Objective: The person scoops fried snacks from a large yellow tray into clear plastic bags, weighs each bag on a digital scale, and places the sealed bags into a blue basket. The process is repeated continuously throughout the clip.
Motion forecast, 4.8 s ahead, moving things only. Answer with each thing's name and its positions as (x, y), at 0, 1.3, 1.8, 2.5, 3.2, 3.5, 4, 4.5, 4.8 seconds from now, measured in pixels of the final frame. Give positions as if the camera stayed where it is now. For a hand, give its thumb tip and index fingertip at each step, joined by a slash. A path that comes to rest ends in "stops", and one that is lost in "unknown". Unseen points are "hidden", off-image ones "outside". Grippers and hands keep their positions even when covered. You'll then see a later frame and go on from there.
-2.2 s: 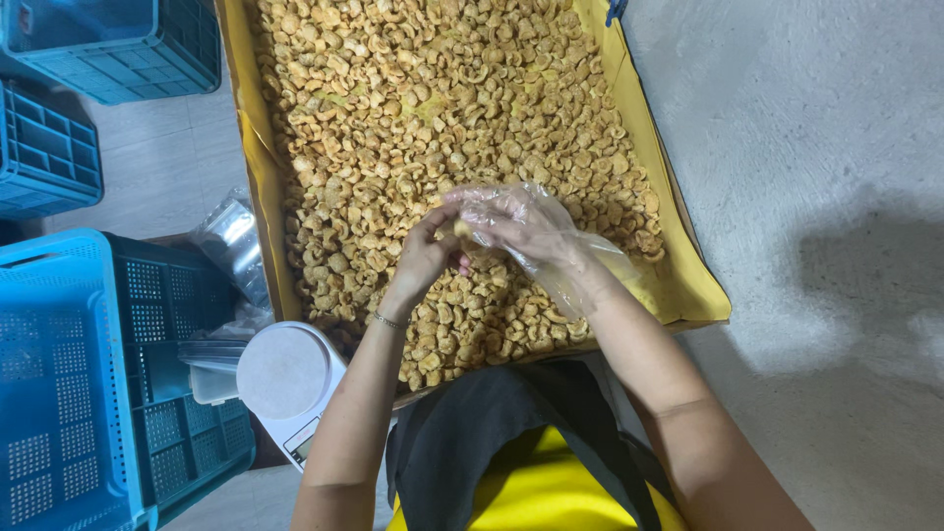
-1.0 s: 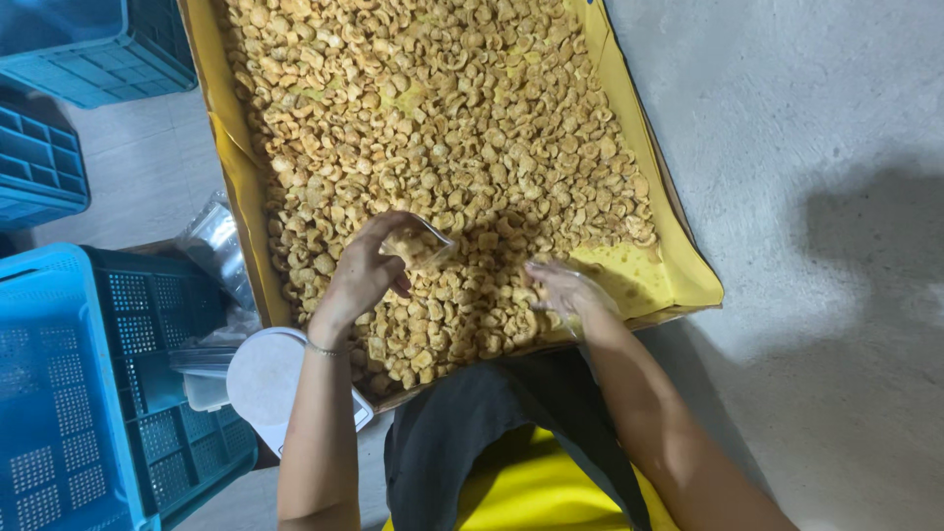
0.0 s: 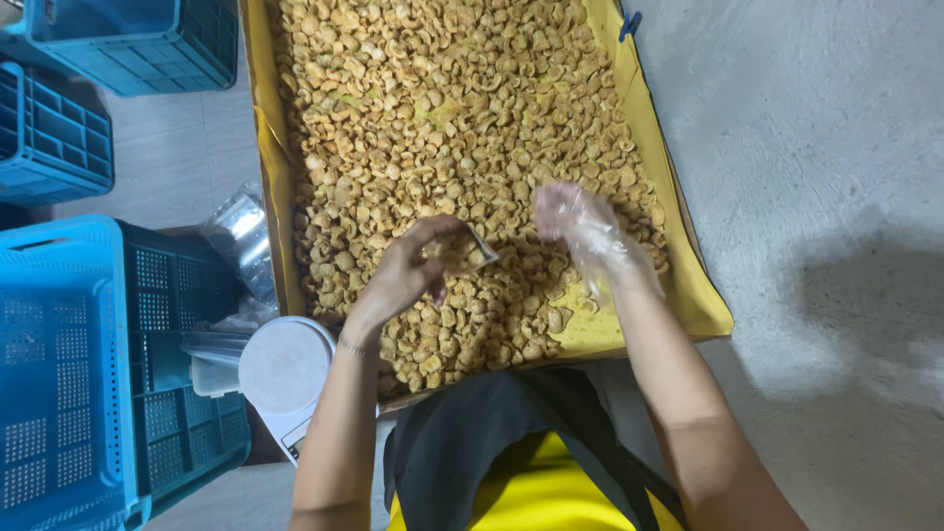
clear plastic snack pouch: (462, 251) (472, 234) (480, 242) (442, 245) (441, 254) (450, 257) (472, 250) (455, 244) (433, 245)
left hand: (441, 263)/(460, 226) (466, 253)/(467, 215) (455, 245)/(469, 218) (426, 254)/(440, 215) (430, 260)/(437, 229) (443, 267)/(446, 228) (448, 260)/(462, 222) (434, 256)/(449, 220) (416, 254)/(425, 218)
right hand: (544, 202)/(540, 200) (473, 241)/(465, 201) (486, 217)/(477, 209) (517, 199)/(518, 191) (505, 299)/(507, 296) (534, 261)/(528, 260) (488, 208)/(474, 192) (519, 157)/(512, 143) (493, 180)/(491, 166)

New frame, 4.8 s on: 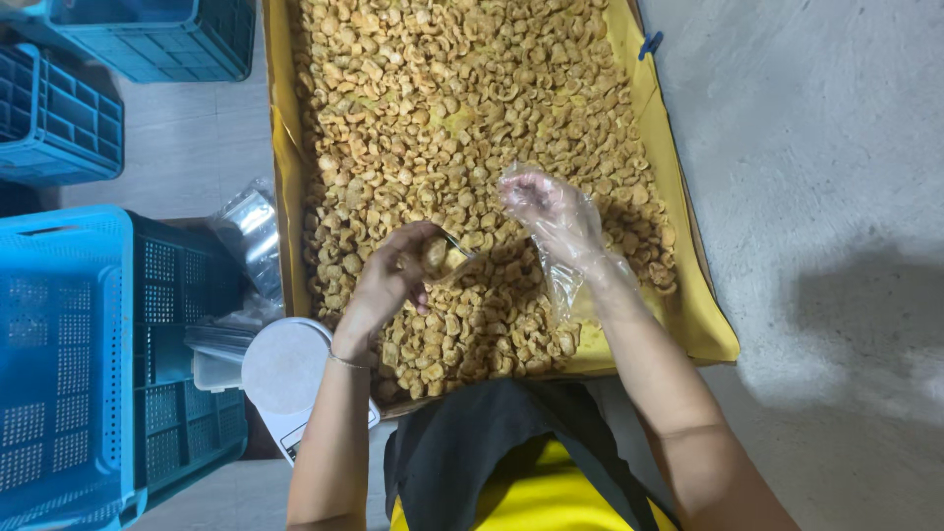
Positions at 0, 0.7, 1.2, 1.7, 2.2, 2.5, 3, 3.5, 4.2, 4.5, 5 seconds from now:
clear plastic snack pouch: (443, 258) (238, 346) (168, 411) (168, 412) (205, 347) (288, 210) (349, 167) (370, 184) (345, 204) (363, 201) (376, 161)
left hand: (425, 266)/(435, 231) (205, 375)/(195, 327) (128, 432)/(109, 396) (131, 452)/(31, 424) (178, 334)/(158, 343) (190, 188)/(184, 202) (274, 127)/(274, 147) (334, 165)/(309, 171) (301, 157)/(325, 142) (334, 163)/(354, 138) (337, 123)/(325, 133)
right hand: (507, 197)/(505, 182) (327, 274)/(315, 257) (258, 322)/(246, 310) (272, 309)/(270, 300) (350, 282)/(347, 278) (415, 220)/(394, 221) (433, 198)/(410, 181) (434, 216)/(423, 204) (414, 236)/(400, 215) (430, 231)/(412, 227) (432, 212)/(413, 197)

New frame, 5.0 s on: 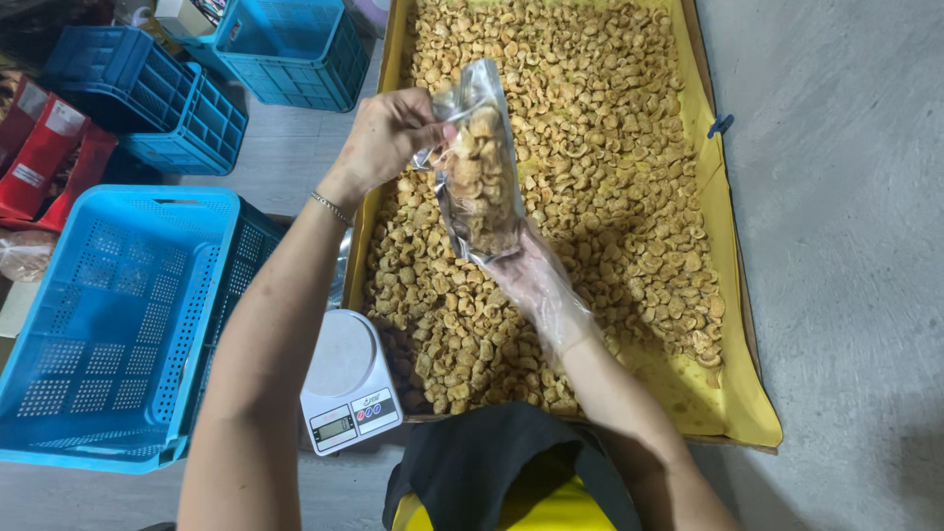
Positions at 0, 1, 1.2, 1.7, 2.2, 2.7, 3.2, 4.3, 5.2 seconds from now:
clear plastic snack pouch: (478, 170) (456, 235) (469, 270) (457, 276) (455, 274) (455, 276) (446, 289) (442, 222) (433, 197)
left hand: (456, 131)/(442, 138) (449, 228)/(445, 234) (449, 255)/(467, 239) (439, 265)/(450, 241) (435, 266)/(449, 237) (438, 267)/(449, 240) (431, 275)/(441, 253) (404, 203)/(416, 173) (419, 177)/(408, 169)
right hand: (516, 223)/(496, 211) (522, 290)/(516, 291) (507, 295)/(503, 299) (496, 303)/(499, 312) (518, 294)/(515, 296) (486, 309)/(483, 313) (441, 262)/(443, 259) (487, 260)/(475, 264) (499, 245)/(462, 253)

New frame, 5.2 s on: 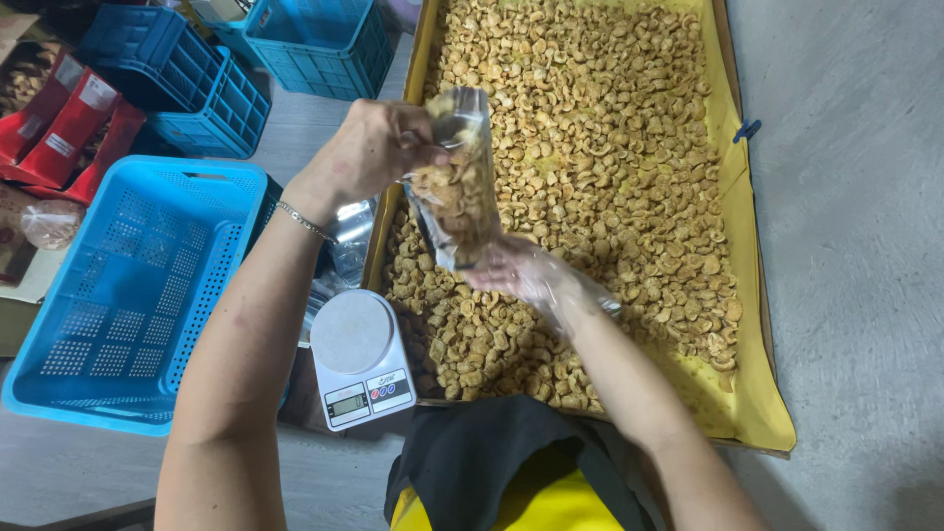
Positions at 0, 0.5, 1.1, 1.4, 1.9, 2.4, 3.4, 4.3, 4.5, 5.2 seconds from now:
clear plastic snack pouch: (456, 180) (480, 345) (477, 352) (473, 345) (466, 337) (467, 354) (58, 279) (226, 315) (193, 307) (193, 307)
left hand: (444, 159)/(433, 150) (472, 274)/(460, 277) (450, 287)/(444, 289) (449, 276)/(448, 247) (479, 277)/(461, 280) (412, 300)/(389, 305) (45, 292)/(40, 258) (218, 314)/(200, 301) (226, 294)/(236, 294) (296, 329)/(286, 332)
right hand: (517, 233)/(479, 239) (539, 284)/(500, 250) (461, 291)/(457, 276) (487, 276)/(487, 272) (485, 267)/(493, 274) (479, 281)/(481, 282) (77, 252)/(50, 253) (234, 277)/(216, 280) (230, 246)/(226, 238) (281, 302)/(271, 296)

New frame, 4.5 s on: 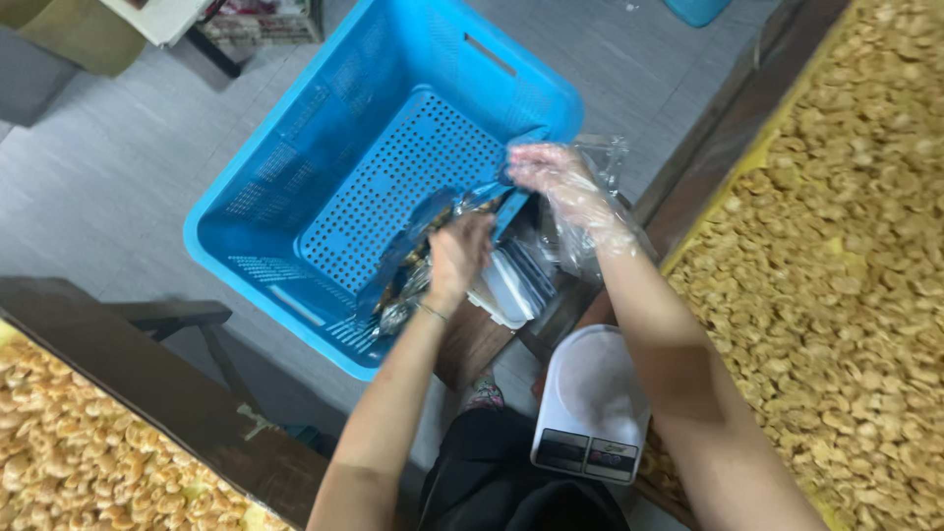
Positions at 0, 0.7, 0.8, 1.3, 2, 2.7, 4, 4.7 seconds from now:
clear plastic snack pouch: hidden (508, 266) (511, 271) (601, 256) (820, 351) (828, 343) (840, 353) outside
left hand: (487, 225)/(488, 225) (494, 270)/(477, 263) (488, 263)/(476, 264) (624, 285)/(622, 269) (804, 379)/(801, 378) (810, 361)/(849, 317) (780, 296)/(772, 292) (830, 332)/(798, 295)
right hand: (521, 174)/(515, 155) (534, 264)/(521, 247) (533, 266)/(523, 250) (678, 282)/(659, 267) (801, 371)/(792, 370) (823, 347)/(818, 343) (931, 418)/(910, 423) outside

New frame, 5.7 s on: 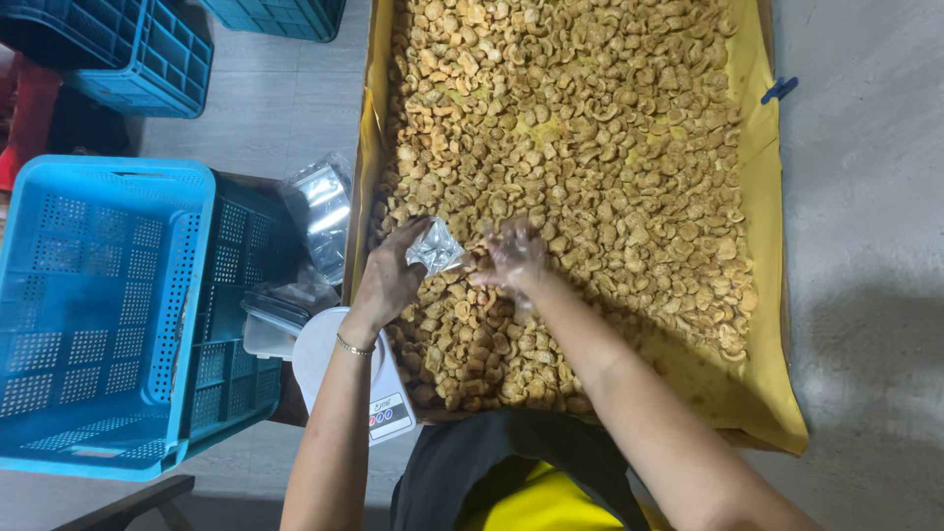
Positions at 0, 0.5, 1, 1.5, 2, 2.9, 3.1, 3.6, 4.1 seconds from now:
clear plastic snack pouch: (437, 248) (451, 250) (477, 259) (544, 260) (542, 270) (480, 278) (490, 273) (524, 271) (534, 270)
left hand: (419, 269)/(424, 216) (430, 269)/(443, 222) (468, 284)/(471, 231) (545, 283)/(534, 229) (527, 270)/(532, 230) (460, 287)/(468, 242) (472, 285)/(480, 241) (510, 291)/(516, 235) (525, 285)/(532, 238)
right hand: (487, 283)/(489, 236) (510, 309)/(512, 287) (530, 275)/(533, 251) (608, 211)/(587, 198) (621, 204)/(583, 172) (545, 332)/(552, 284) (553, 335)/(530, 296) (604, 285)/(586, 209) (580, 208)/(557, 199)

